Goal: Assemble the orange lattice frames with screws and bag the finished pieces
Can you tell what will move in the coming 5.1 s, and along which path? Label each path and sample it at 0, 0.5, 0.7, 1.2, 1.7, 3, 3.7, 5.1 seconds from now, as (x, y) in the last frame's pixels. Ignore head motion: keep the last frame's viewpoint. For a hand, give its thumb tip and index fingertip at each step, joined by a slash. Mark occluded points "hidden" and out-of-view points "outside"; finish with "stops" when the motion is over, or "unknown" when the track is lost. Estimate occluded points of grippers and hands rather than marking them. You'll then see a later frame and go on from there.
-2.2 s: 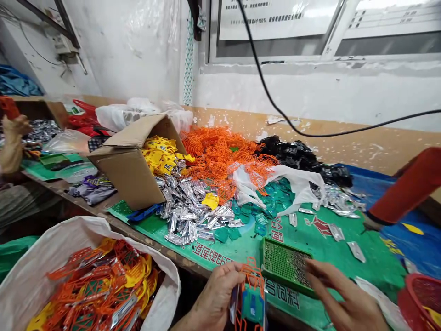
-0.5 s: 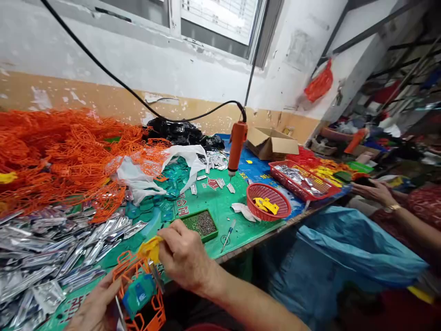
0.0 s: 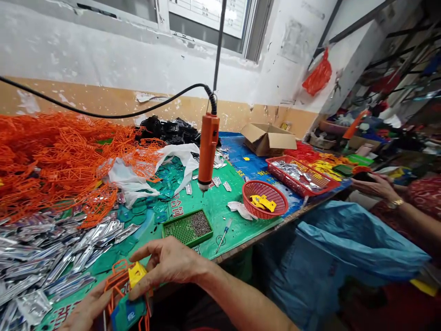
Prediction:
orange lattice frame with teal canopy: (124, 307) (118, 313) (127, 324) outside (126, 290) (124, 290) outside outside
yellow plastic hood piece: (138, 276) (137, 281) (145, 278) (140, 278) (150, 268) (162, 271) (121, 272) (140, 291)
right hand: (120, 318)/(122, 266) (134, 298)/(129, 268) (138, 300)/(129, 271) (136, 293)/(138, 261) (146, 283)/(152, 246) (167, 299)/(164, 249) (133, 267)/(127, 248) (144, 286)/(143, 276)

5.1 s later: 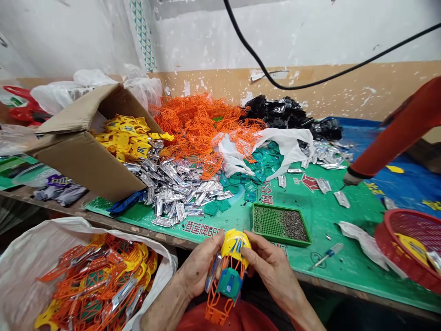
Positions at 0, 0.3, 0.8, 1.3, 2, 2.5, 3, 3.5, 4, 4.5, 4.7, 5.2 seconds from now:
orange lattice frame with teal canopy: (226, 287) (225, 287) (229, 285) (234, 282) (239, 277) (243, 277) (244, 277) (244, 278) (246, 283) stops
yellow plastic hood piece: (236, 246) (237, 245) (236, 245) (238, 244) (242, 239) (246, 238) stops
orange electric screwdriver: (396, 133) (396, 133) (396, 133) (358, 123) (321, 156) (310, 169) (306, 170) (321, 165) (374, 180) (357, 184) (355, 186) (364, 194)
left hand: (227, 229)/(234, 245) (238, 244)/(241, 255) (241, 249)/(245, 249) (241, 248)/(240, 248) (245, 242)/(247, 246) (251, 241)/(253, 246) (251, 241)/(254, 246) (250, 241)/(252, 246) (251, 243)/(253, 246) (251, 242)/(253, 244) (250, 241)/(252, 243) (252, 242)/(255, 247)

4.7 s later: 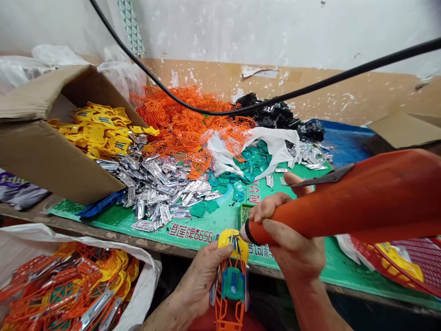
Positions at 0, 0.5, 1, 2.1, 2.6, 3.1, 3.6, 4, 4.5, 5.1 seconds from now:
orange lattice frame with teal canopy: (232, 288) (232, 291) (227, 298) outside (228, 288) (228, 286) (230, 280) stops
orange electric screwdriver: (351, 198) (360, 207) (352, 218) outside (351, 181) (311, 176) (305, 176) (302, 175) stops
left hand: (238, 246)/(240, 247) (240, 248)/(243, 251) (237, 258)/(240, 260) unknown
right hand: (264, 219)/(288, 176) (262, 223)/(288, 181) (253, 227)/(271, 196) (390, 213)/(417, 217) (292, 187)/(298, 187) (272, 183)/(277, 185) (268, 184)/(274, 183) (265, 184)/(272, 181) (266, 183)/(271, 182) (263, 184)/(268, 182)

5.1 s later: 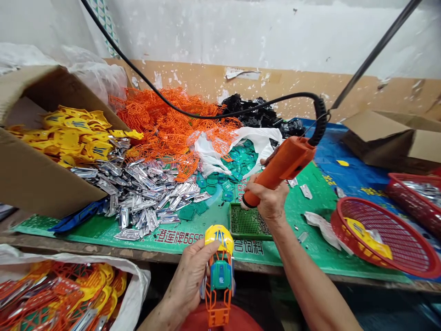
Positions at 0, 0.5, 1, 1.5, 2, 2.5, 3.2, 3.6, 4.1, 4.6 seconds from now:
orange lattice frame with teal canopy: (220, 279) (218, 278) (219, 276) (219, 275) (220, 277) (217, 279) (210, 273) (213, 279) (216, 283) (217, 282)
yellow plastic hood piece: (219, 238) (217, 237) (216, 235) (215, 235) (216, 236) (213, 238) (209, 233) (214, 237) (219, 240) (220, 240)
orange electric screwdriver: (280, 170) (286, 167) (325, 181) (318, 187) (315, 192) (307, 200) (343, 180) (295, 181) (290, 183) (288, 184)
left hand: (225, 241)/(225, 245) (222, 239)/(222, 244) (222, 237)/(222, 240) (222, 236)/(220, 240) (222, 237)/(222, 240) (220, 239)/(220, 242) (217, 235)/(216, 240) (219, 239)/(220, 244) (222, 243)/(224, 250) (220, 241)/(225, 246)
right hand: (248, 182)/(252, 180) (253, 179)/(257, 175) (261, 211)/(277, 174) (251, 214)/(267, 176) (247, 217)/(265, 177) (240, 220)/(258, 183) (267, 204)/(277, 184) (254, 196)/(257, 196) (252, 198)/(254, 197) (250, 197)/(254, 196)

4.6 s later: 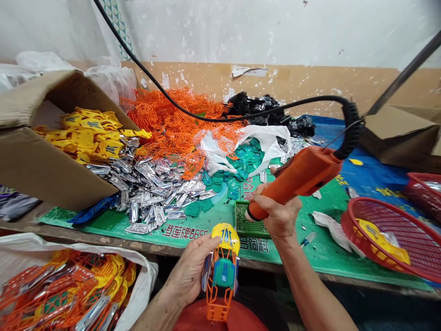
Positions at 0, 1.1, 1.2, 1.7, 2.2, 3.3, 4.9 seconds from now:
orange electric screwdriver: (295, 181) (296, 179) (306, 175) (311, 188) (300, 187) (303, 206) (375, 117)
left hand: (225, 237)/(229, 242) (225, 237)/(228, 243) (225, 237)/(226, 243) (223, 235)/(226, 241) (224, 236)/(226, 240) (224, 239)/(223, 244) outside/(298, 324)
right hand: (256, 194)/(259, 194) (256, 192)/(261, 192) (262, 190)/(266, 191) (257, 215)/(274, 179) (246, 214)/(258, 175) (234, 224)/(244, 196) unknown

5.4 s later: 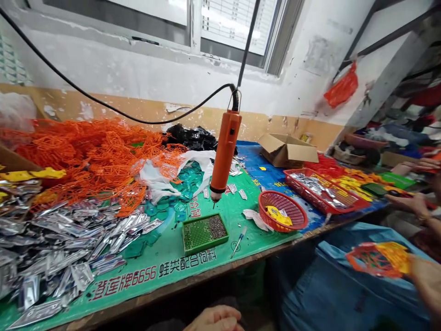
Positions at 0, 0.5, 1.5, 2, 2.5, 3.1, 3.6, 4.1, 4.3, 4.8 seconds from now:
orange lattice frame with teal canopy: hidden (262, 299) outside hidden outside stops
yellow plastic hood piece: hidden (259, 262) (98, 310) outside outside stops
bare orange lattice frame: hidden hidden hidden hidden hidden (142, 190) (138, 192) (138, 202) (138, 208) (166, 265)
teal plastic canopy piece: hidden hidden hidden hidden hidden hidden (177, 204) (168, 204) (172, 197) (179, 244)

